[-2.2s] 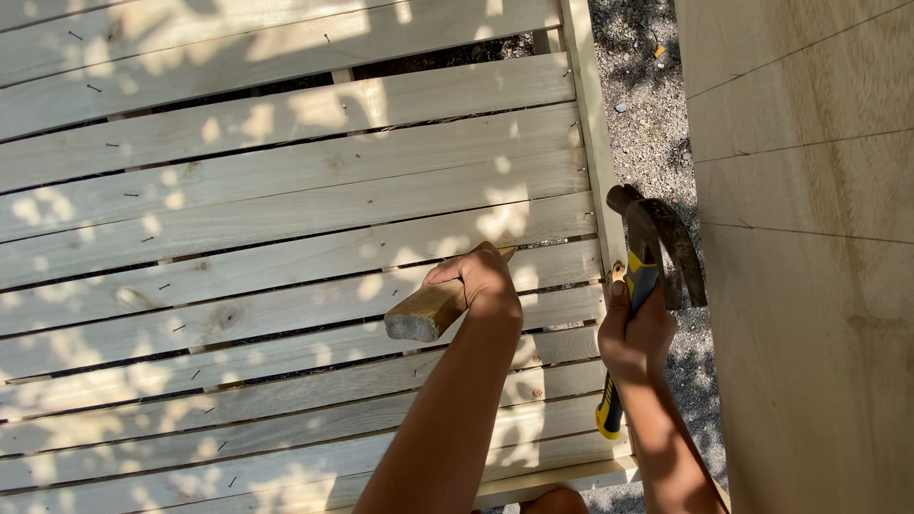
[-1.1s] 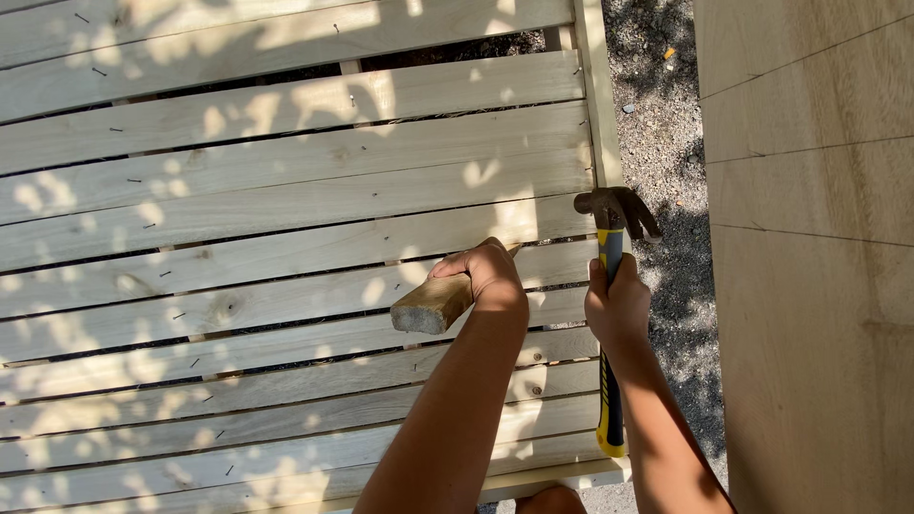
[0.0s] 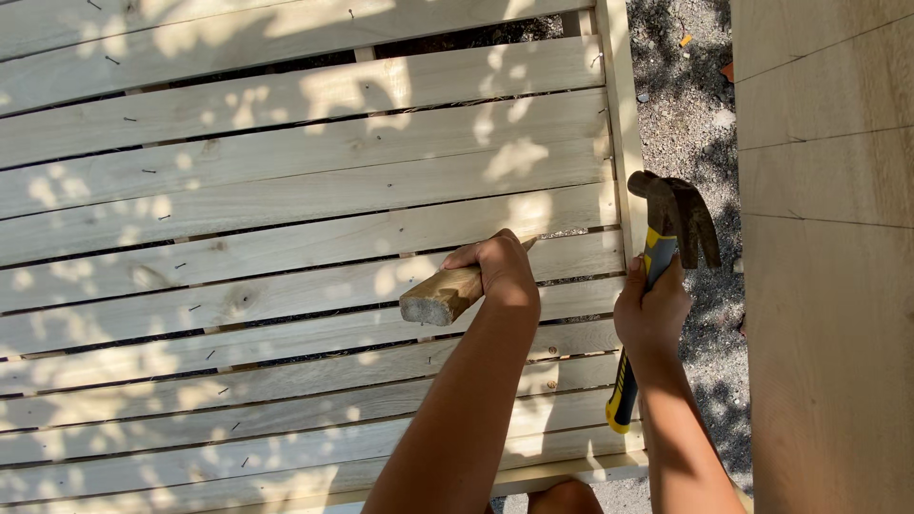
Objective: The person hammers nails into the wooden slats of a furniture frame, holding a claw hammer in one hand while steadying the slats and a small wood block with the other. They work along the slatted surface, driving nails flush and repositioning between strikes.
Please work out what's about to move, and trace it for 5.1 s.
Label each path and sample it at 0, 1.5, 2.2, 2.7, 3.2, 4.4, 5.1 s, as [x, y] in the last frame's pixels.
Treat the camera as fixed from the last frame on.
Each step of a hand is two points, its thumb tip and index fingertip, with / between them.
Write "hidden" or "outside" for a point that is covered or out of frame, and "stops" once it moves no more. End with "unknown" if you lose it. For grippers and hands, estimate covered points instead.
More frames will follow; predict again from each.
claw hammer with yellow and grey handle: [656, 267] [575, 311] [577, 315] [585, 312] [582, 317] [656, 233] [649, 217]
pointed wooden wedge block: [461, 283] [399, 204] [417, 257] [419, 230] [423, 224] stops
left hand: [469, 283]/[472, 252] [431, 232]/[439, 188] [436, 244]/[441, 212] [443, 236]/[446, 195] [441, 227]/[435, 206] [450, 225]/[445, 206] [452, 225]/[444, 209]
right hand: [624, 259]/[638, 264] [563, 298]/[579, 309] [564, 304]/[585, 309] [571, 303]/[586, 313] [567, 305]/[579, 320] [638, 218]/[650, 230] [626, 209]/[639, 218]

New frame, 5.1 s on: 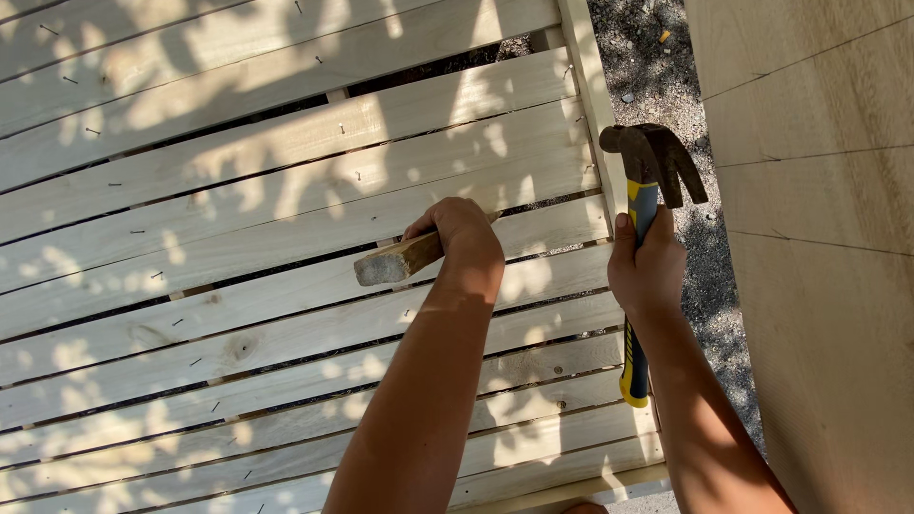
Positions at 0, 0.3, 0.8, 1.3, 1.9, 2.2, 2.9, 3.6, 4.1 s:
claw hammer with yellow and grey handle: [641, 226] [622, 236] [658, 238] [635, 246] [639, 224] [627, 213] [601, 238] [589, 244] [593, 246]
pointed wooden wedge block: [421, 250] [418, 254] [418, 243] [423, 246] [425, 247] [423, 247] [379, 239] [411, 243] [417, 236]
left hand: [445, 251]/[435, 235] [444, 253]/[435, 235] [442, 257]/[437, 236] [445, 253]/[438, 237] [442, 250]/[433, 236] [446, 251]/[436, 239] [408, 233]/[407, 199] [424, 234]/[428, 187] [433, 234]/[434, 184]
right hand: [617, 219]/[632, 227] [604, 226]/[619, 236] [629, 229]/[641, 235] [617, 220]/[632, 219] [616, 207]/[629, 218] [607, 202]/[622, 215] [583, 223]/[601, 224] [574, 230]/[593, 236] [576, 233]/[596, 239]

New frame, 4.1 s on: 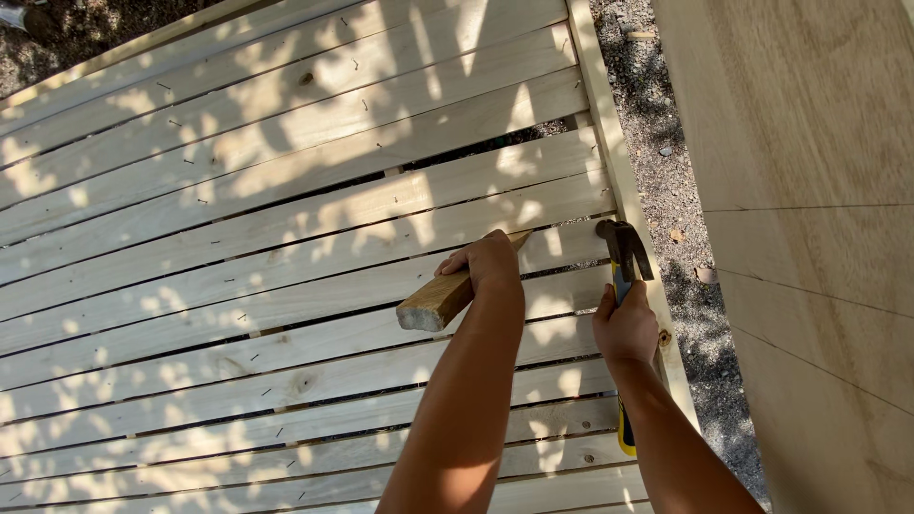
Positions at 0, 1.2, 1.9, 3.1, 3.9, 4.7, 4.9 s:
claw hammer with yellow and grey handle: [624, 300] [626, 300] [625, 301] [621, 317] stops
pointed wooden wedge block: [457, 286] [469, 282] [455, 271] [452, 274] [415, 257] [400, 260] [401, 263]
left hand: [471, 284]/[474, 239] [470, 270]/[474, 232] [473, 269]/[472, 249] [462, 281]/[473, 234] [443, 265]/[450, 238] [451, 270]/[443, 242] [451, 271]/[442, 242]
right hand: [607, 287]/[628, 292] [609, 288]/[629, 295] [608, 289]/[625, 292] [607, 308]/[626, 313] [608, 309]/[635, 305] stops

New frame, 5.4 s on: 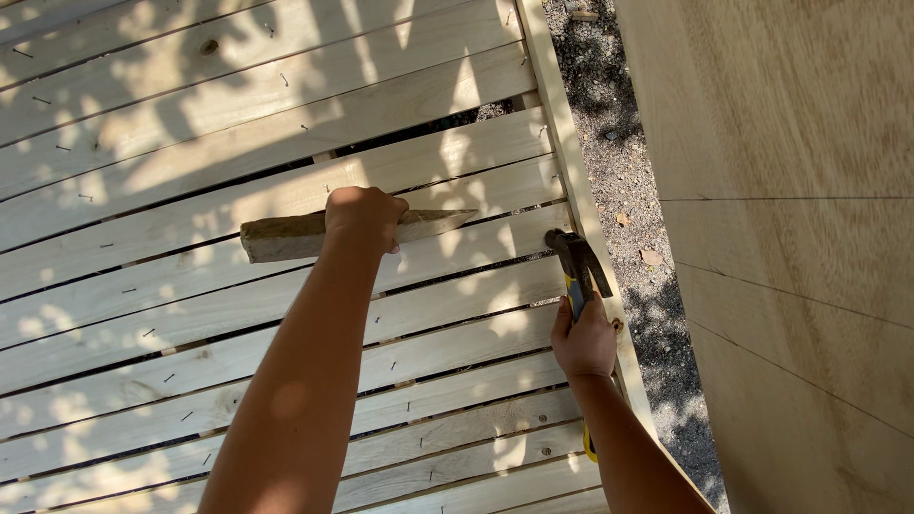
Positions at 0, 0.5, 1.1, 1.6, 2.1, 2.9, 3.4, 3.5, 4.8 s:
claw hammer with yellow and grey handle: [580, 308] [579, 307] [580, 306] [577, 303] [577, 303] [576, 302] [600, 264] [608, 234] [592, 239]
pointed wooden wedge block: [346, 231] [362, 236] [438, 308] [401, 266] [418, 251] [397, 260] [401, 255] [404, 257] [411, 253]
left hand: [394, 245]/[392, 218] [390, 251]/[402, 219] [440, 278]/[443, 254] [430, 259]/[430, 225] [438, 250]/[436, 231] [417, 257]/[429, 223] [426, 259]/[431, 226] [426, 261]/[429, 236] [438, 253]/[437, 233]
right hand: [564, 299]/[594, 293] [564, 298]/[594, 291] [563, 295]/[589, 293] [561, 291]/[581, 297] [562, 290]/[582, 293] [561, 294]/[580, 298] [585, 254]/[596, 261] [589, 228]/[600, 234] [580, 218]/[592, 227]

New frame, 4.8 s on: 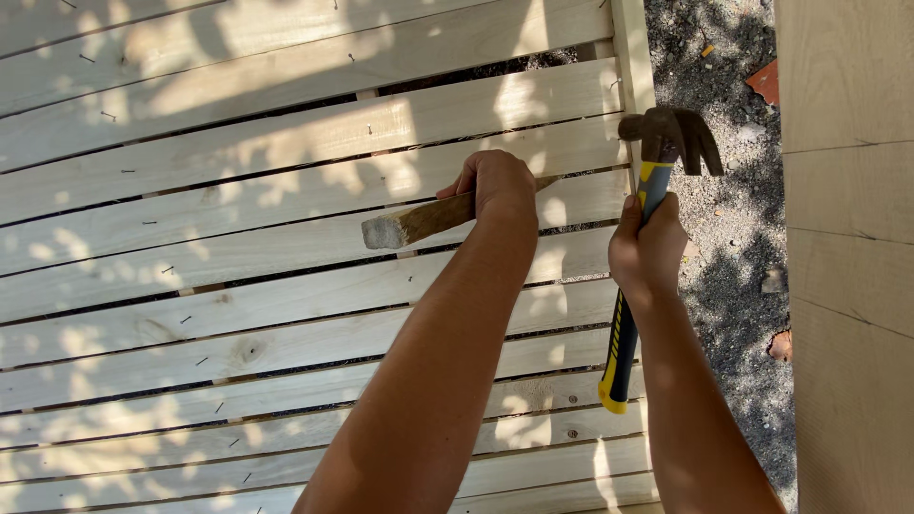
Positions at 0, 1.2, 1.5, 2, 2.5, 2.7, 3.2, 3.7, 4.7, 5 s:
claw hammer with yellow and grey handle: [647, 214] [634, 198] [626, 207] [623, 217] [617, 229] [618, 229] [615, 230] [614, 231] [626, 244] [650, 222]
pointed wooden wedge block: [448, 213] [445, 215] [385, 259] [384, 201] [386, 200] [394, 199] [412, 208] [411, 199] stops
left hand: [477, 215]/[478, 195] [473, 204]/[479, 183] [412, 239]/[417, 220] [403, 195]/[416, 159] [418, 203]/[428, 164] [430, 197]/[437, 159] [432, 198]/[444, 163] [436, 191]/[441, 161] [449, 192]/[446, 181] [454, 188]/[450, 176]
right hand: [637, 190]/[648, 202] [618, 183]/[633, 194] [609, 193]/[626, 206] [607, 203]/[626, 208] [603, 217]/[631, 218] [604, 217]/[631, 220] [601, 217]/[632, 217] [601, 223]/[632, 222] [610, 223]/[620, 239] [632, 206]/[641, 219]

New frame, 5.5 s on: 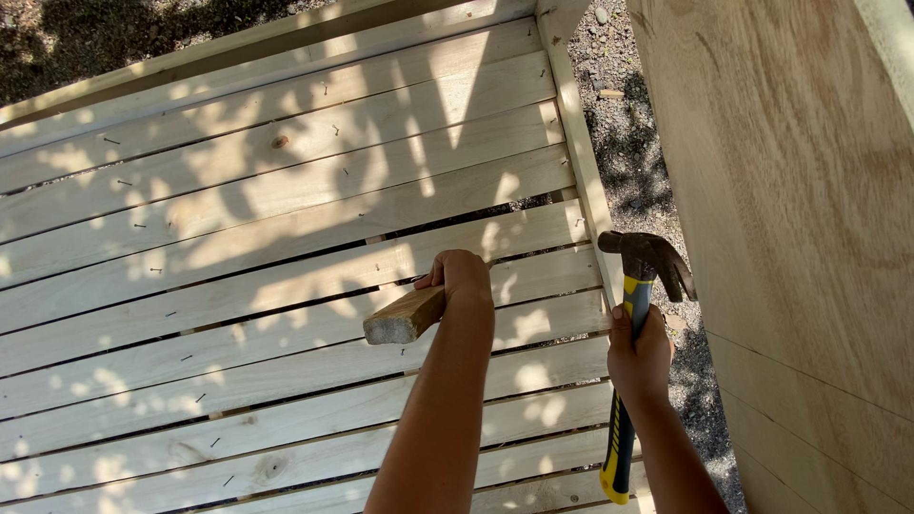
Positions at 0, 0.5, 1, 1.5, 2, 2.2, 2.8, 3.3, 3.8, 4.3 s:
claw hammer with yellow and grey handle: [633, 326] [613, 302] [616, 292] [611, 293] [630, 272] [614, 283] [592, 290] [586, 291] [573, 294] [573, 295]
pointed wooden wedge block: [427, 304] [417, 303] [418, 302] [422, 300] [427, 299] [428, 301] [399, 320] [390, 241] [392, 219] [370, 244]
left hand: [451, 290]/[465, 269] [450, 292]/[448, 281] [441, 301]/[440, 290] [452, 294]/[448, 284] [459, 296]/[478, 266] [463, 295]/[474, 272] [432, 316]/[437, 279] [406, 226]/[419, 200] [438, 204]/[433, 184] [389, 226]/[403, 204]
right hand: [616, 308]/[623, 319] [598, 283]/[614, 291] [597, 282]/[611, 285] [599, 274]/[616, 276] [603, 262]/[616, 266] [598, 267]/[615, 272] [576, 276]/[593, 279] [571, 276]/[588, 282] [562, 276]/[581, 282] [559, 275]/[575, 279]

